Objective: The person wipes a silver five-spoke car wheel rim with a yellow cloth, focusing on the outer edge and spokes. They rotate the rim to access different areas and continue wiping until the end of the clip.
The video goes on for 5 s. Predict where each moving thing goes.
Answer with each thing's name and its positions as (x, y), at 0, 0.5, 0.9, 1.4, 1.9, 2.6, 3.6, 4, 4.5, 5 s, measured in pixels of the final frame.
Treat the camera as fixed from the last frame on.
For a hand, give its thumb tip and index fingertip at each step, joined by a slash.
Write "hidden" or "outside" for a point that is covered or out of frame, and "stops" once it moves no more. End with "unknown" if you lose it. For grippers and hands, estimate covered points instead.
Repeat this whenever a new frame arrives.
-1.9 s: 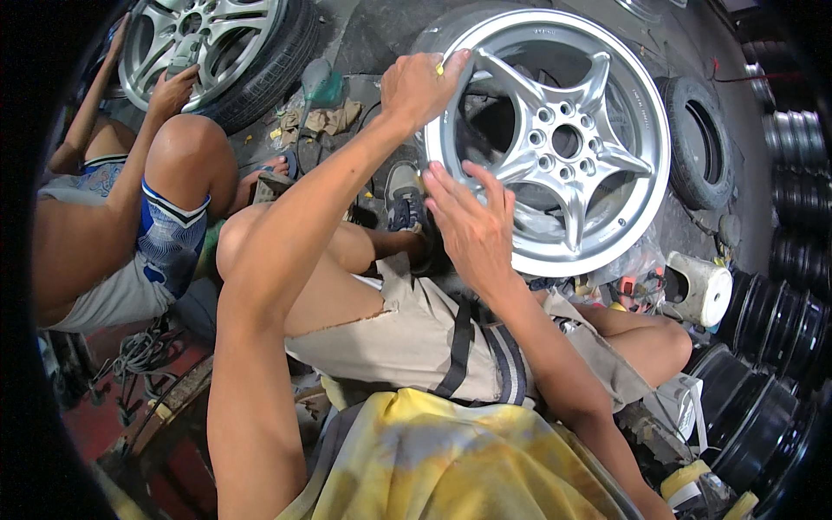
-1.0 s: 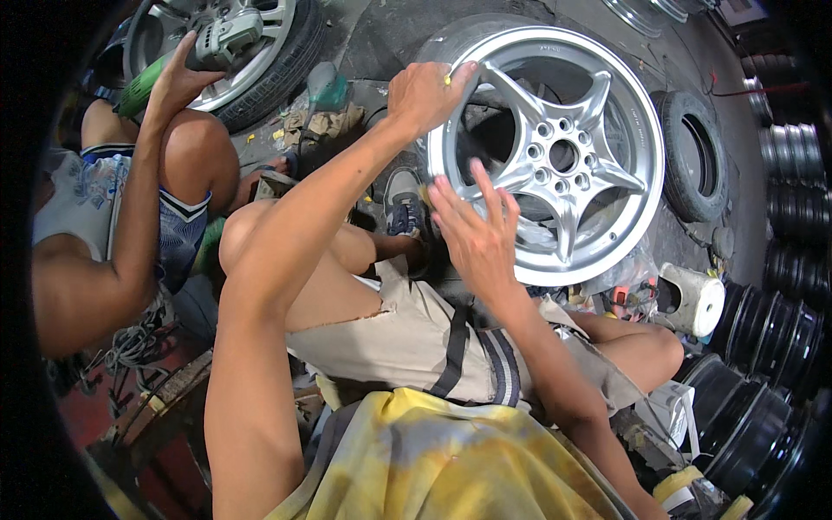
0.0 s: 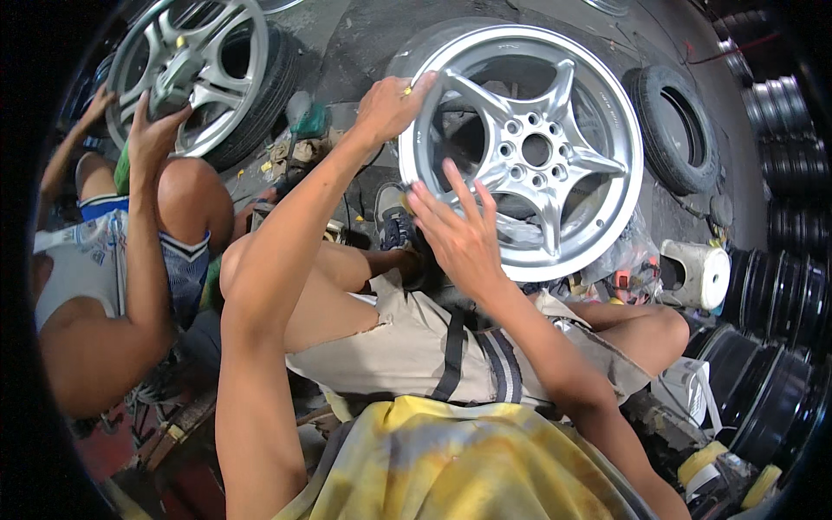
silver five-spoke wheel rim: (526, 151) (528, 153) (528, 151) (530, 152) (527, 150) (526, 145) (521, 127) (517, 124) (526, 122) (526, 145)
yellow cloth: (407, 90) (408, 91) (410, 89) (408, 91) (398, 71) (364, 70) (377, 96) (368, 121) (393, 153) (405, 237)
small dark sandpaper piece: (410, 198) (413, 204) (419, 219) (494, 270) (578, 252) (589, 250) hidden hidden hidden hidden
left hand: (434, 76)/(417, 100) (436, 77)/(417, 99) (433, 75)/(416, 97) (439, 77)/(422, 100) (416, 134)/(418, 94) (367, 114)/(374, 102) (421, 50)/(409, 63) (410, 79)/(404, 88) (427, 118)/(416, 133) (448, 207)/(437, 216)
right hand: (424, 224)/(415, 200) (423, 231)/(413, 202) (431, 242)/(421, 216) (500, 290)/(498, 280) (593, 243)/(580, 246) (604, 237)/(589, 240) (514, 266)/(517, 255) (500, 270)/(497, 258) (487, 243)/(499, 236) (516, 265)/(514, 254)

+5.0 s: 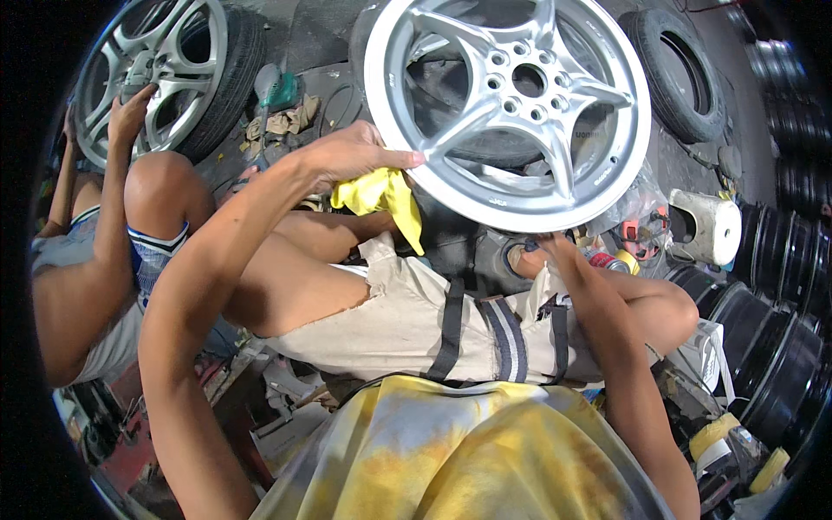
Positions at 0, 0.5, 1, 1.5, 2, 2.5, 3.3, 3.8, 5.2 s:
silver five-spoke wheel rim: (516, 88) (517, 110) (519, 113) (521, 112) stops
yellow cloth: (381, 198) (376, 217) (346, 172) (313, 108) (348, 12) (560, 66) (398, 50) (402, 47) (408, 49)
small dark sandpaper piece: hidden hidden hidden hidden hidden (604, 124) (442, 210) hidden (403, 186)
left hand: (425, 158)/(417, 170) (421, 177)/(417, 187) (397, 157)/(369, 156) (375, 74)/(345, 89) (329, 7)/(348, 1) (546, 34)/(534, 31) (430, 22)/(390, 24) (438, 27)/(398, 34) (445, 23)/(410, 30)
right hand: (515, 220)/(512, 208) (500, 210)/(503, 192) (510, 208)/(511, 192) (528, 224)/(527, 209) (554, 219)/(549, 204) (601, 118)/(591, 96) (446, 250)/(428, 220) (414, 207)/(396, 170) (420, 220)/(401, 186)

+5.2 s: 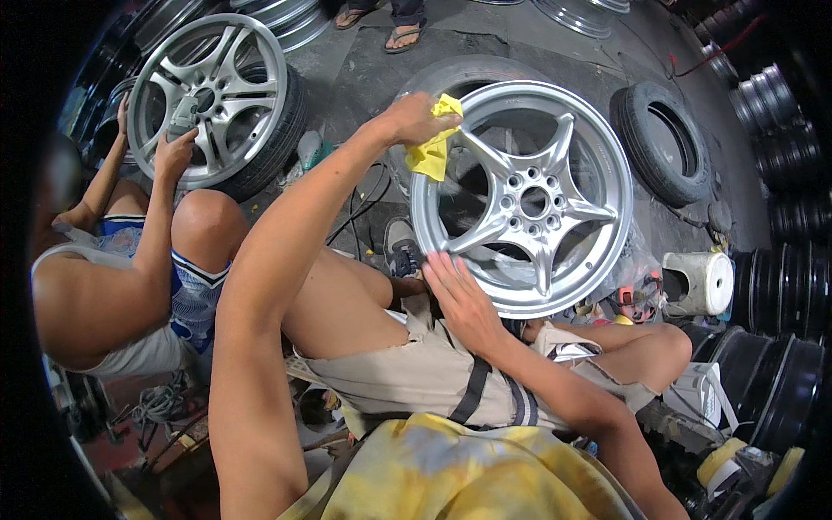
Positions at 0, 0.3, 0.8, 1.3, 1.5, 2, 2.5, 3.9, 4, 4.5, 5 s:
silver five-spoke wheel rim: (526, 200) (526, 200) (526, 202) (523, 201) (527, 201) (527, 200) (515, 149) (504, 146) stops
yellow cloth: (433, 143) (428, 143) (432, 144) (421, 150) (412, 244) (400, 225) (411, 91) (394, 98) (397, 99) (395, 100) (393, 134)
small dark sandpaper piece: (428, 260) (431, 260) (436, 260) (526, 289) (616, 225) (623, 232) (614, 234) (530, 282) (527, 279) (524, 277) hidden
left hand: (463, 122)/(434, 126) (460, 123)/(431, 129) (459, 121)/(433, 126) (441, 129)/(412, 142) (419, 212)/(407, 233) (414, 200)/(405, 218) (436, 77)/(399, 81) (413, 93)/(393, 101) (415, 94)/(396, 101) (412, 94)/(392, 103) (411, 120)/(400, 133)
right hand: (440, 289)/(427, 259) (439, 287)/(426, 255) (441, 282)/(437, 253) (533, 286)/(527, 284) (629, 222)/(614, 225) (630, 217)/(618, 223) (621, 229)/(610, 230) (536, 276)/(535, 277) (530, 276)/(531, 273) (530, 274)/(536, 277) (560, 259)/(564, 263)

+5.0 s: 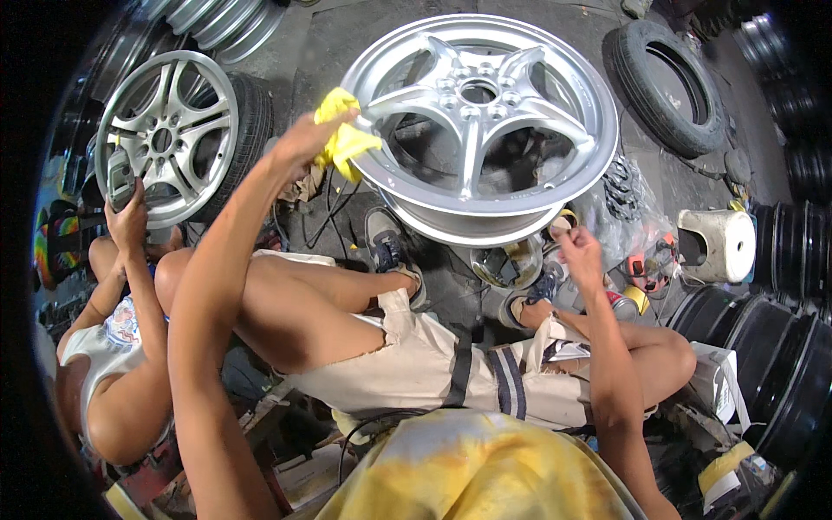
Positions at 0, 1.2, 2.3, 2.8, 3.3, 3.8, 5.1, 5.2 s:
silver five-spoke wheel rim: (477, 114) (494, 148) stops
yellow cloth: (343, 131) (364, 64) (367, 59) (377, 93) (381, 53) (381, 93) (378, 43) (379, 47)
small dark sandpaper piece: hidden (562, 215) (501, 272) (499, 275) (485, 270) (488, 272) (474, 269) (500, 275)
left hand: (357, 113)/(353, 126) (388, 66)/(364, 88) (393, 51)/(367, 68) (395, 42)/(368, 61) (401, 39)/(371, 59) (398, 41)/(372, 57) stops
right hand: (558, 233)/(563, 237) (557, 197)/(554, 206) (526, 304)/(508, 275) (526, 297)/(505, 273) (517, 295)/(498, 267) (519, 298)/(501, 270) (505, 292)/(487, 264) (520, 296)/(503, 270)

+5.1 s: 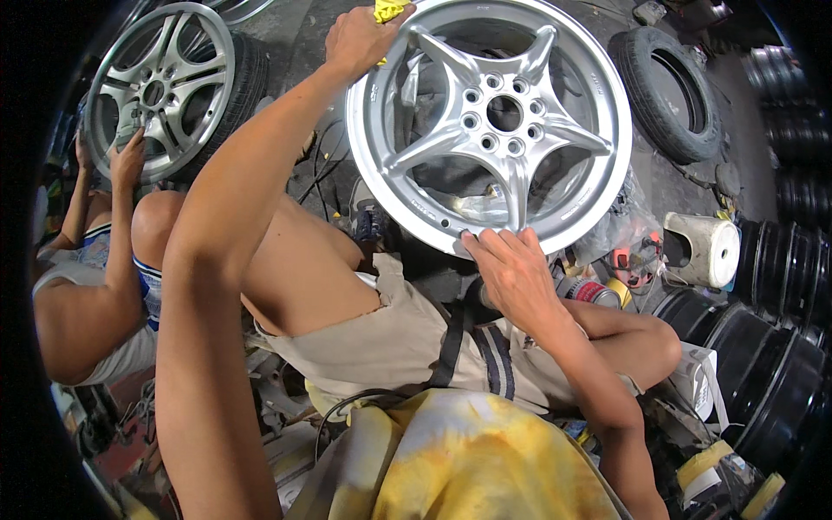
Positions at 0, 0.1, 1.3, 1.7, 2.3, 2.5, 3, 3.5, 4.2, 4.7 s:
small dark sandpaper piece: (463, 242) (489, 250) (491, 248) (461, 240) (468, 240) (501, 247) (471, 244) (469, 247) (486, 247) (453, 239)
right hand: (493, 268)/(477, 238) (507, 273)/(493, 246) (498, 274)/(497, 251) (478, 261)/(474, 240) (481, 266)/(474, 244) (506, 265)/(501, 248) (490, 267)/(482, 246) (487, 264)/(481, 244) (499, 263)/(493, 246) (469, 267)/(457, 244)

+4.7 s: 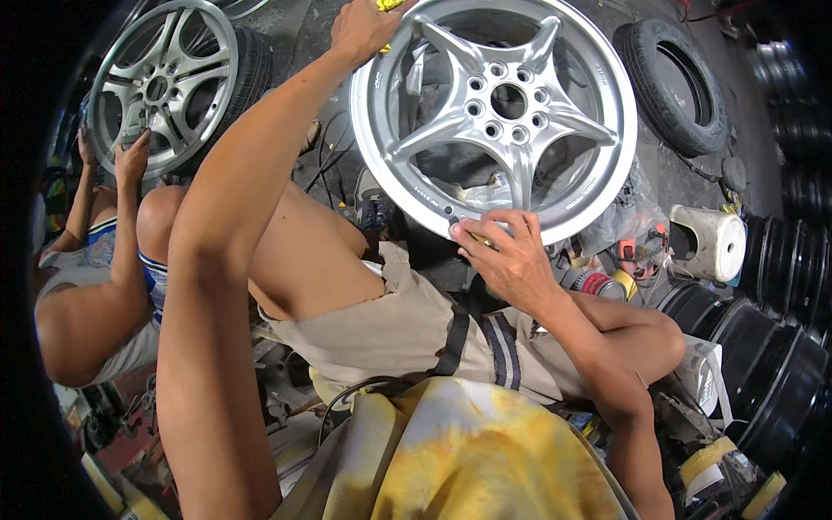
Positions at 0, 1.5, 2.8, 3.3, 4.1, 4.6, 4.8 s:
yellow cloth: (389, 5) outside (374, 154) (383, 241) (444, 285) hidden hidden
small dark sandpaper piece: (456, 227) (514, 237) (608, 192) (614, 200) (618, 218) stops
left hand: (414, 1)/(378, 16) (414, 7)/(378, 21) (336, 183)/(367, 154) (414, 217)/(373, 236) (450, 286)/(460, 246) (437, 274)/(463, 226) (416, 254)/(435, 214)
right hand: (473, 255)/(460, 232) (530, 248)/(525, 236) (624, 183)/(608, 182) (628, 190)/(614, 191) (626, 199)/(617, 199) stops

